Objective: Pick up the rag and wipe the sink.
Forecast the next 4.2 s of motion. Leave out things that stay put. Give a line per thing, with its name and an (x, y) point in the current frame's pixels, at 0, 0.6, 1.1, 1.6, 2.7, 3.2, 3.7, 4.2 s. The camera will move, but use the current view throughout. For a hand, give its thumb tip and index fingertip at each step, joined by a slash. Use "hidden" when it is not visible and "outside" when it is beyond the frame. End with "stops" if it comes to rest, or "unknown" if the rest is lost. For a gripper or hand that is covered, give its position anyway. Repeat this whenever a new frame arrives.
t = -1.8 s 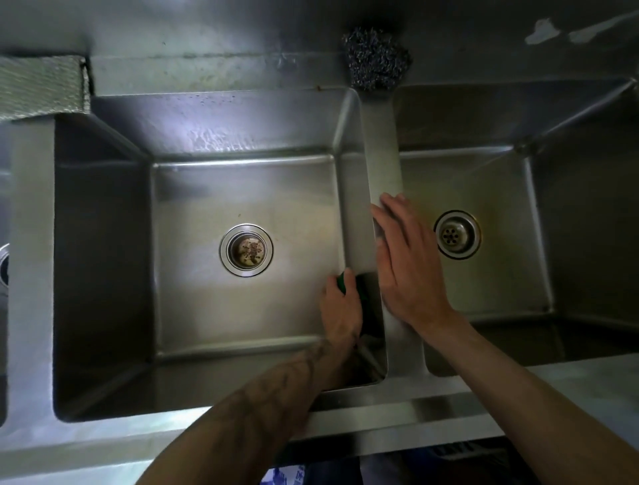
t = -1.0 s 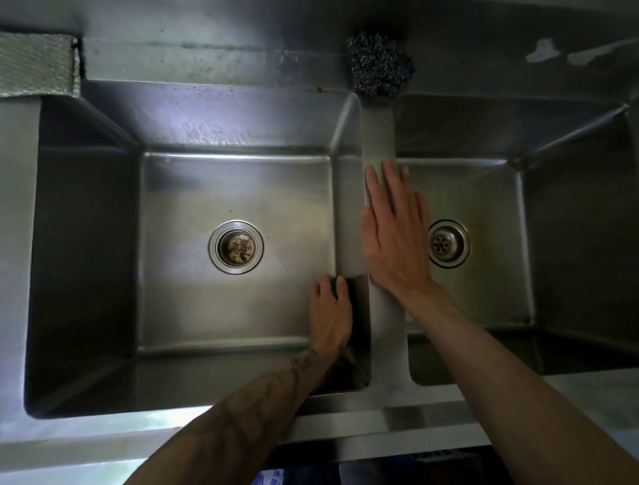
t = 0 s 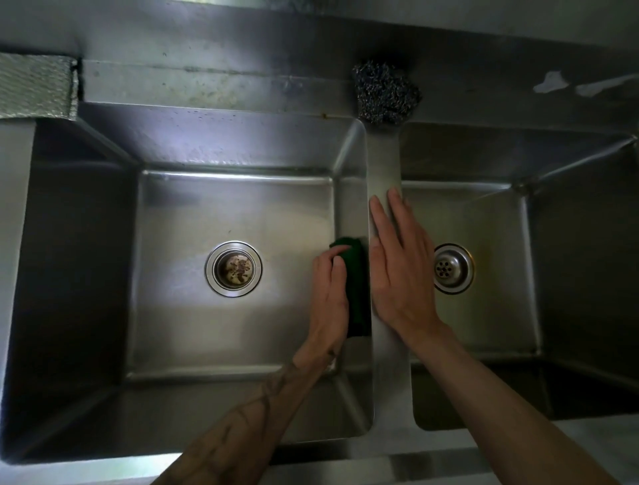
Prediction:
dark green rag: (353, 285) (345, 262) (348, 246) (354, 219) (355, 173) (337, 275) (346, 371) (359, 375)
left hand: (338, 260)/(350, 251) (342, 241)/(343, 232) (346, 219)/(344, 214) (347, 188)/(349, 184) (348, 150)/(353, 143) (337, 268)/(338, 264) (355, 337)/(353, 335) (366, 345)/(361, 332)
right hand: (378, 239)/(380, 199) (378, 237)/(378, 200) (378, 236)/(379, 200) (377, 237)/(378, 200) (377, 239)/(379, 201) (378, 238)/(380, 200) (377, 239)/(379, 201) (389, 267)/(384, 234)

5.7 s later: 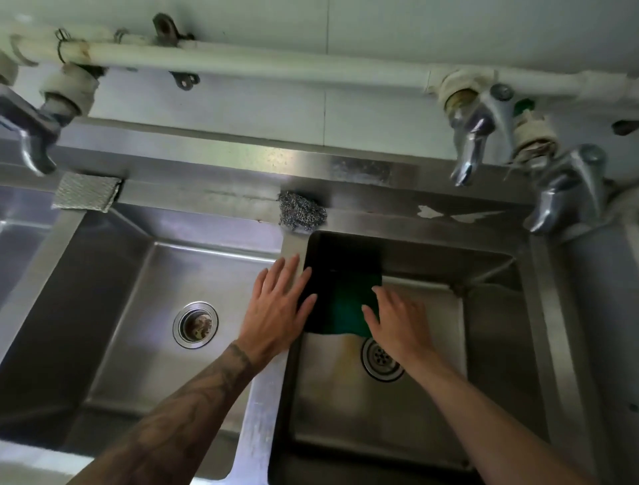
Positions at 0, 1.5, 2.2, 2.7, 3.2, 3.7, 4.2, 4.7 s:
dark green rag: (345, 303) (359, 313) (365, 306) (373, 306) (356, 302) (348, 327) (339, 346) (330, 392)
left hand: (311, 295)/(306, 270) (300, 295)/(298, 264) (294, 325)/(292, 292) stops
right hand: (365, 303)/(374, 289) (339, 307)/(348, 283) (350, 305)/(352, 285) (358, 305)/(363, 285) (341, 300)/(345, 278) (334, 330)/(336, 308) (325, 352)/(325, 328) (321, 422)/(304, 399)

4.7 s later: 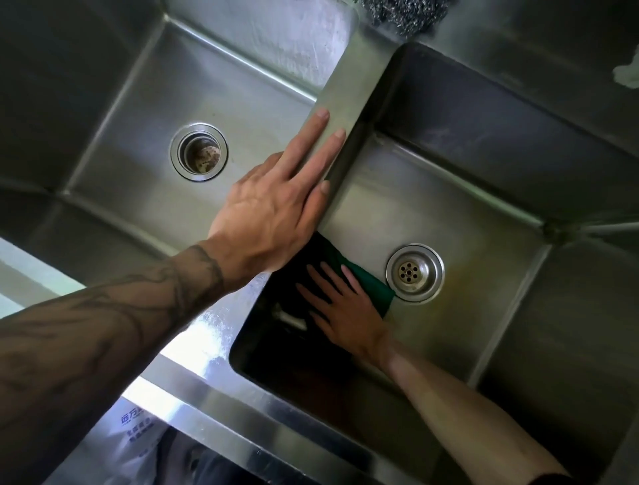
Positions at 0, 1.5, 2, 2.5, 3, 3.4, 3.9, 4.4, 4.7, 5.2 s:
dark green rag: (334, 287) (368, 325) (387, 328) (443, 344) (451, 335) (460, 307) (455, 310) (475, 293) (489, 247) (456, 228)
left hand: (328, 181)/(341, 127) (335, 188)/(343, 130) (332, 189)/(342, 130) (330, 190)/(337, 131) (334, 191)/(343, 133) stops
right hand: (313, 312)/(302, 283) (353, 343)/(339, 314) (368, 349)/(360, 317) (424, 335)/(442, 310) (436, 326)/(455, 305) (446, 298)/(468, 281) (440, 301)/(464, 285) (463, 284)/(484, 267) (470, 236)/(493, 222) (439, 222)/(456, 201)

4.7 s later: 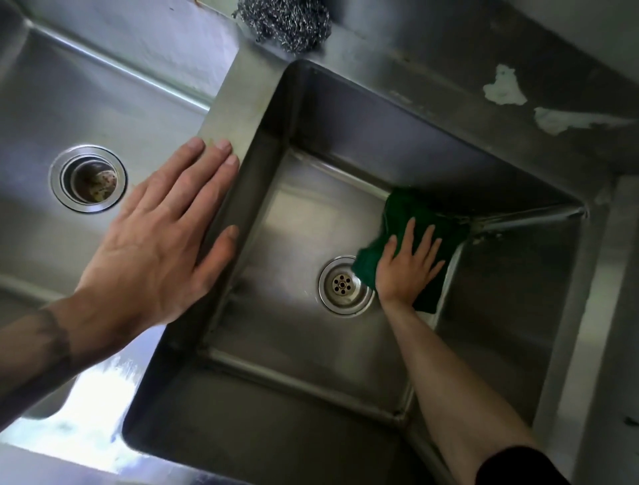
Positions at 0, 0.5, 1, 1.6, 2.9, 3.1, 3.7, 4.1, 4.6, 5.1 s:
dark green rag: (411, 250) (380, 235) (361, 228) (345, 219) (267, 168) (269, 147) (260, 197) (260, 194) (241, 240) (244, 255)
left hand: (231, 226)/(225, 156) (234, 222)/(227, 155) (233, 221)/(226, 153) (232, 222)/(225, 154) (230, 221)/(228, 155) (228, 216)/(227, 155) (216, 206)/(226, 156) (222, 212)/(226, 154) stops
right hand: (394, 241)/(412, 226) (364, 231)/(378, 209) (345, 222)/(358, 201) (324, 205)/(349, 193) (291, 130)/(292, 130) (280, 126)/(287, 109) (266, 172)/(263, 168) (263, 174)/(259, 168) (241, 228)/(245, 230) (227, 250)/(243, 232)

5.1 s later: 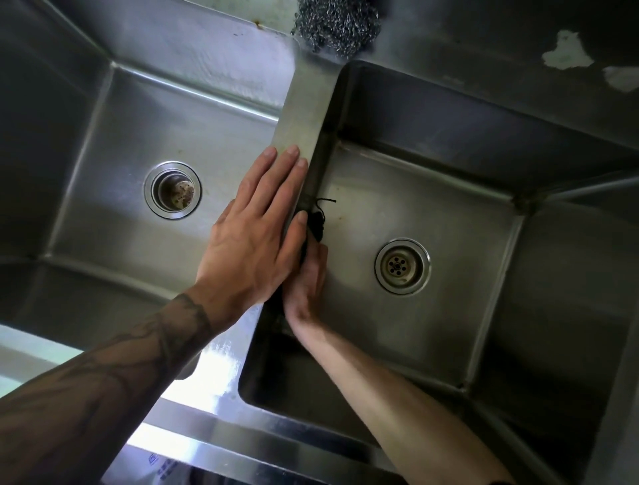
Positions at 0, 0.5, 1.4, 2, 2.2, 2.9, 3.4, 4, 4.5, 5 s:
dark green rag: (308, 245) (298, 269) (282, 359) (294, 374) (297, 355) (327, 390) (353, 382) (362, 379) (384, 382) (404, 391)
left hand: (298, 208)/(295, 157) (299, 207)/(296, 156) (284, 274)/(279, 225) (254, 386)/(230, 334) (253, 386)/(229, 334) (264, 389)/(224, 339) (294, 400)/(255, 358) stops
right hand: (294, 242)/(305, 225) (285, 268)/(296, 248) (281, 348)/(277, 329) (293, 373)/(275, 356) (299, 354)/(284, 336) (342, 398)/(321, 387) (357, 383)/(343, 374) (366, 381)/(353, 372) (393, 388)/(384, 381) (406, 392)/(400, 386)

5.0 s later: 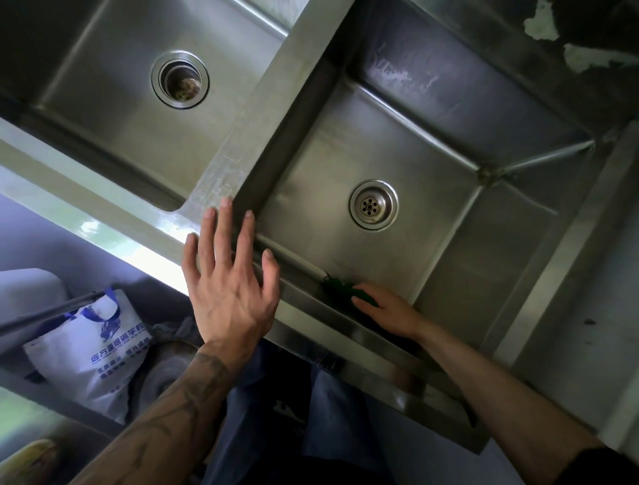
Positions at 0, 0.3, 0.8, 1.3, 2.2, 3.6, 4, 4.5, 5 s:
dark green rag: (351, 300) (353, 302) (371, 311) (391, 311) (422, 327) (471, 305) (467, 293) (471, 275) (492, 251)
left hand: (263, 249)/(239, 210) (263, 248)/(239, 211) (331, 258)/(322, 225) (371, 311)/(376, 299) (443, 304)/(425, 312) (486, 273)/(464, 287) (476, 257)/(458, 278) (492, 257)/(469, 259) (511, 231)/(490, 233)
right hand: (353, 299)/(348, 298) (356, 302)/(351, 300) (369, 305)/(366, 303) (390, 314)/(397, 305) (498, 333)/(527, 315) (509, 333)/(551, 315) (527, 306)/(567, 291) (526, 305)/(565, 289) (519, 305)/(562, 289)

